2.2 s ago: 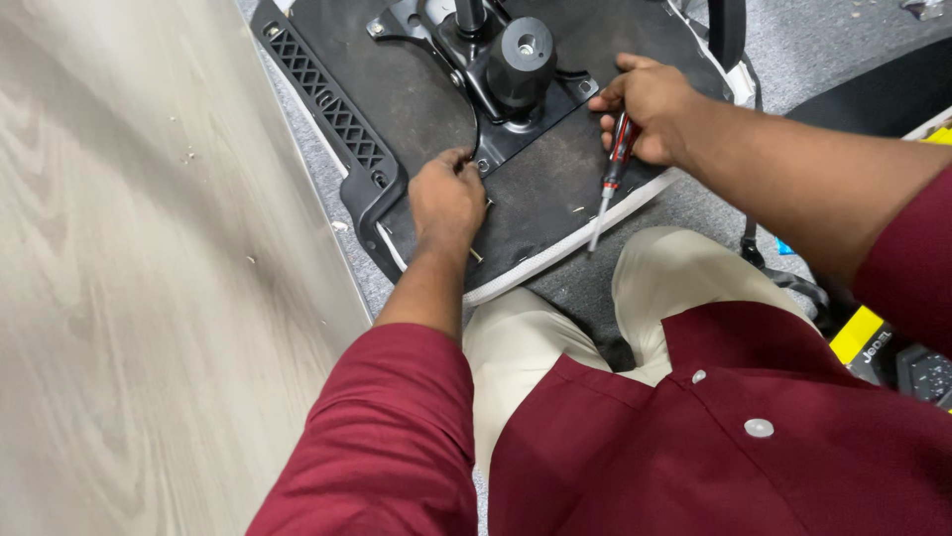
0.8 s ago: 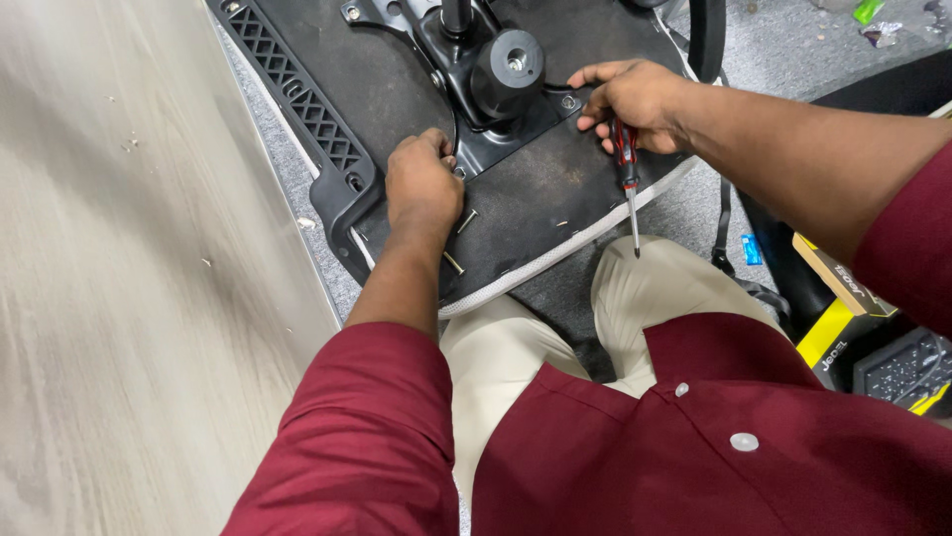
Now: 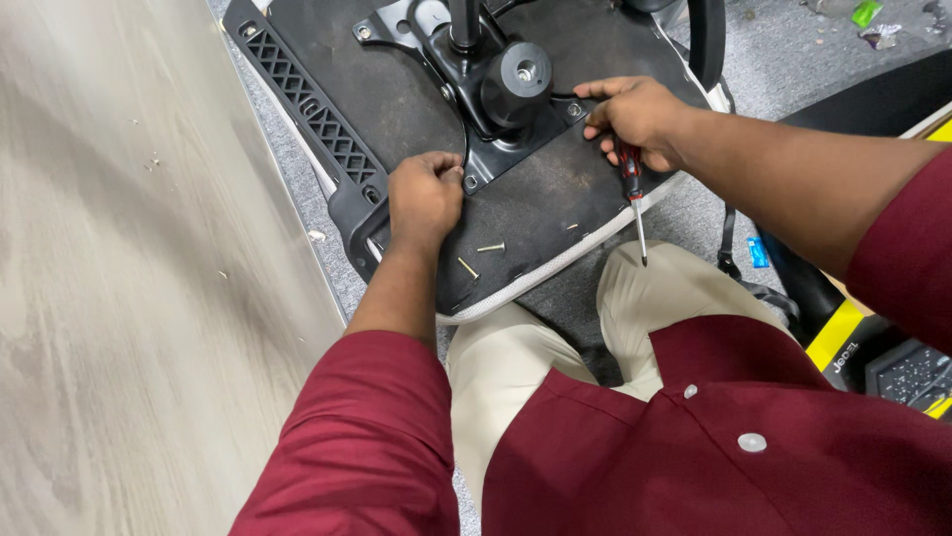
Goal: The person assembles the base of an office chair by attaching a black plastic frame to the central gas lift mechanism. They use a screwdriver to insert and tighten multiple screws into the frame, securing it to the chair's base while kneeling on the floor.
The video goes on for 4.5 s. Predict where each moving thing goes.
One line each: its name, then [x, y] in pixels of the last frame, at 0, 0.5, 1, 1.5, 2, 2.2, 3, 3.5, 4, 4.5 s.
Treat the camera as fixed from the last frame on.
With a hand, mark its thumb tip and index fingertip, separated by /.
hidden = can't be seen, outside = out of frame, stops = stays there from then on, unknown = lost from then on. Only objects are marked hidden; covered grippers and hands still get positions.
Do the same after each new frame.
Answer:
red and black screwdriver: [634, 191] [631, 192] [633, 189] [636, 188] [627, 172] [581, 157] [526, 121] [519, 128] [510, 125] [491, 125]
office chair with black seat and gas lift: [486, 127] [488, 130] [494, 123] [493, 119] [479, 102] stops
small metal screw: hidden hidden hidden hidden [447, 169] [451, 157] [454, 159] [461, 168] [463, 174] [467, 176]
right hand: [594, 118]/[577, 93] [596, 116]/[579, 89] [590, 118]/[579, 83] [591, 118]/[580, 83] [598, 122]/[596, 90] [561, 157]/[557, 116] [539, 124]/[542, 71] [537, 129]/[538, 77] [529, 128]/[527, 70] [504, 123]/[481, 26]

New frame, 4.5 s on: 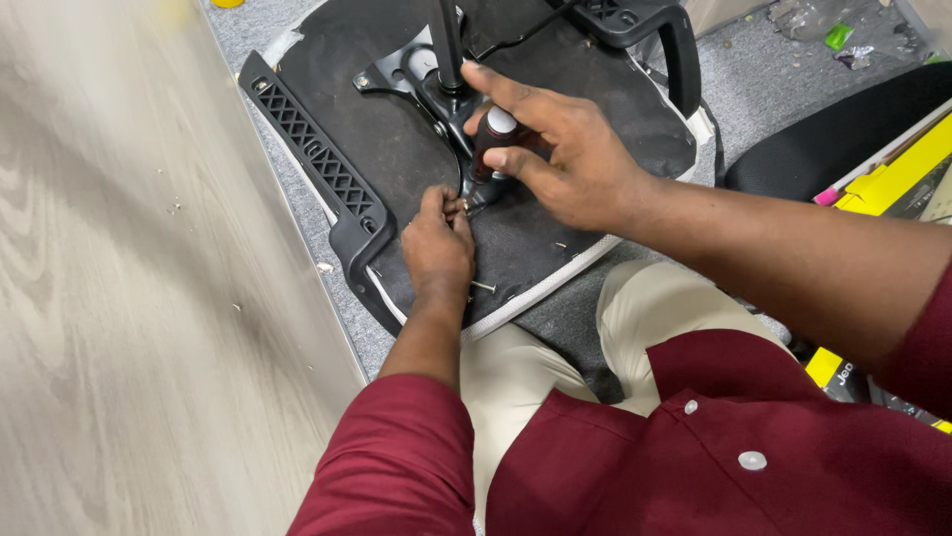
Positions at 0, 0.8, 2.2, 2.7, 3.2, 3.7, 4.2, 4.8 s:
red and black screwdriver: [485, 161] [519, 148] [488, 151] [486, 151] [469, 149] [474, 135] [471, 159] [475, 158]
left hand: [460, 215]/[451, 198] [454, 197]/[453, 184] [460, 204]/[440, 178] [460, 204]/[443, 181] [459, 202]/[453, 178] [485, 165]/[462, 131] [483, 175]/[473, 141] [476, 177]/[472, 146]
right hand: [497, 159]/[472, 72] [513, 136]/[505, 88] [494, 140]/[482, 98] [494, 138]/[480, 98] [471, 140]/[449, 104] [452, 157]/[471, 100] [472, 134]/[470, 126] [480, 135]/[491, 125]

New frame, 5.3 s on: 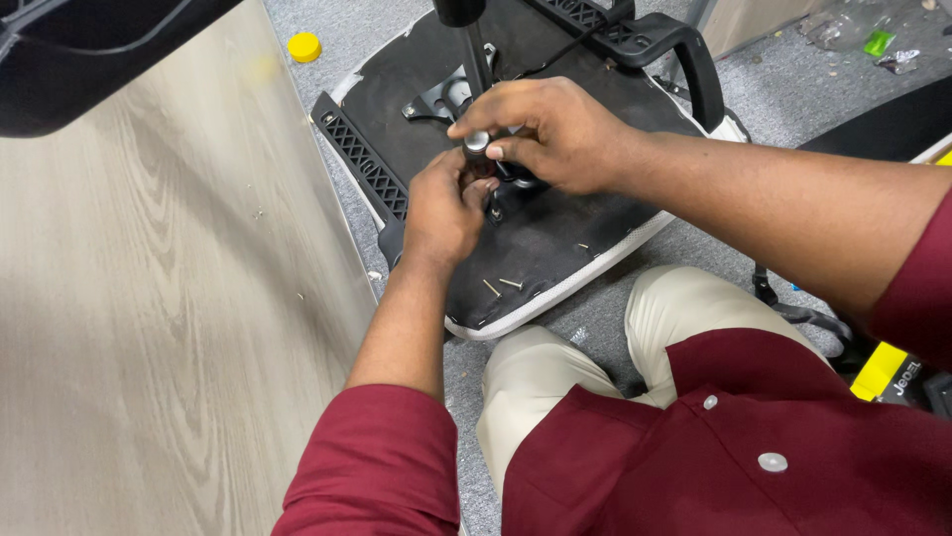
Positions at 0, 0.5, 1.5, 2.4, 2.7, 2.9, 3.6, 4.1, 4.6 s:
left hand: [487, 181]/[481, 152] [498, 180]/[488, 141] [506, 181]/[468, 131] [495, 176]/[459, 110] [505, 182]/[462, 120] [507, 179]/[461, 113] [503, 182]/[459, 110] [499, 179]/[467, 131] [496, 181]/[474, 128]
right hand: [493, 154]/[462, 132] [485, 153]/[465, 133] [464, 161]/[470, 136] [478, 162]/[463, 120] [484, 177]/[492, 128] [496, 157]/[472, 133] [495, 161]/[479, 131] [498, 161]/[472, 132] [486, 183]/[491, 125]

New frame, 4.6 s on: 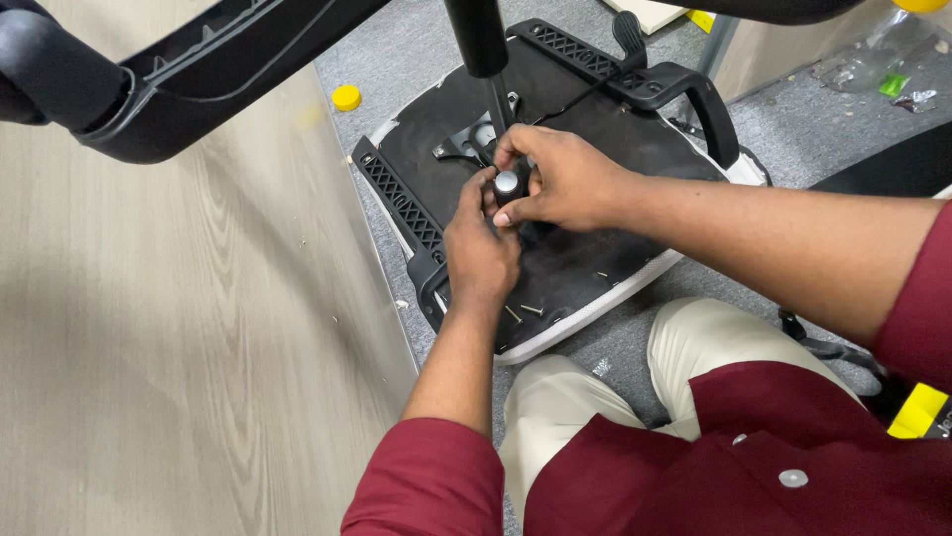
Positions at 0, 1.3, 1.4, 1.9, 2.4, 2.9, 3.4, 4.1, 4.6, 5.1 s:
left hand: [512, 218]/[489, 171] [517, 208]/[469, 150] [519, 213]/[459, 145] [512, 209]/[471, 153] [513, 208]/[463, 142] [518, 207]/[462, 140] [524, 206]/[467, 141] [514, 205]/[480, 180] [513, 197]/[487, 170] [515, 204]/[480, 171]
right hand: [502, 220]/[504, 168] [492, 181]/[487, 163] [497, 179]/[482, 170] [489, 210]/[502, 174] [492, 180]/[476, 169] [490, 196]/[500, 175] [490, 176]/[476, 172] [490, 200]/[493, 175] [491, 184]/[484, 165] [493, 188]/[497, 167]

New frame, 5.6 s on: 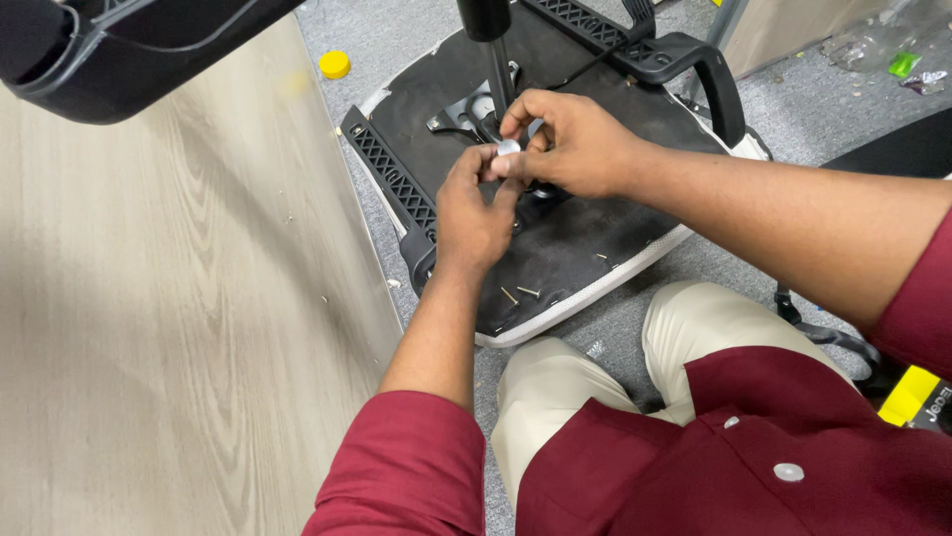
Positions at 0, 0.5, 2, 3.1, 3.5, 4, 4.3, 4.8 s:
left hand: [520, 179]/[502, 154] [521, 179]/[484, 138] [532, 189]/[482, 126] [516, 178]/[485, 119] [524, 183]/[479, 114] [527, 185]/[485, 122] [517, 180]/[487, 124] [529, 190]/[497, 133]
right hand: [510, 164]/[511, 139] [509, 164]/[496, 135] [499, 175]/[519, 148] [500, 161]/[502, 141] [506, 156]/[499, 138] [494, 181]/[524, 157] [505, 154]/[493, 148] [494, 162]/[518, 154]

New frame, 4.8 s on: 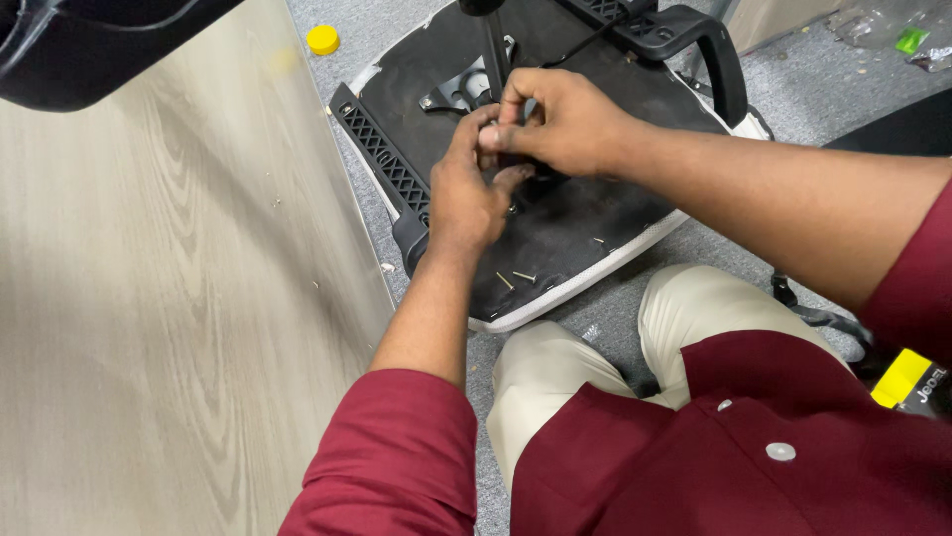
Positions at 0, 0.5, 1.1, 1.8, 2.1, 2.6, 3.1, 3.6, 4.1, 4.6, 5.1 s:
red and black screwdriver: [504, 155] [498, 157] [501, 170] [503, 164] [513, 163] [609, 125] [722, 200] [717, 206] [722, 243] [726, 258] [727, 261]
office chair with black seat and gas lift: [525, 149] [525, 149] [525, 149] [525, 149] [525, 149] [525, 149] [517, 129] [521, 94] [543, 87] [564, 84] [559, 93]
small metal screw: [512, 208] [513, 212] [506, 216] [500, 213] [501, 214] [493, 173] stops
left hand: [526, 172]/[492, 112] [518, 156]/[485, 109] [499, 236]/[497, 195] [496, 260]/[496, 207] [500, 262]/[496, 208] [471, 243]/[469, 230] [518, 233]/[493, 207] [538, 170]/[527, 147] [554, 172]/[547, 127] [546, 181]/[552, 136] [546, 189]/[552, 146]
right hand: [489, 142]/[514, 134] [493, 142]/[492, 134] [497, 158]/[480, 138] [489, 177]/[500, 140] [488, 182]/[539, 138] [673, 34]/[663, 43] [699, 125]/[742, 112] [675, 137]/[709, 131] [650, 176]/[688, 172] [650, 171]/[669, 205] [649, 178]/[671, 205]

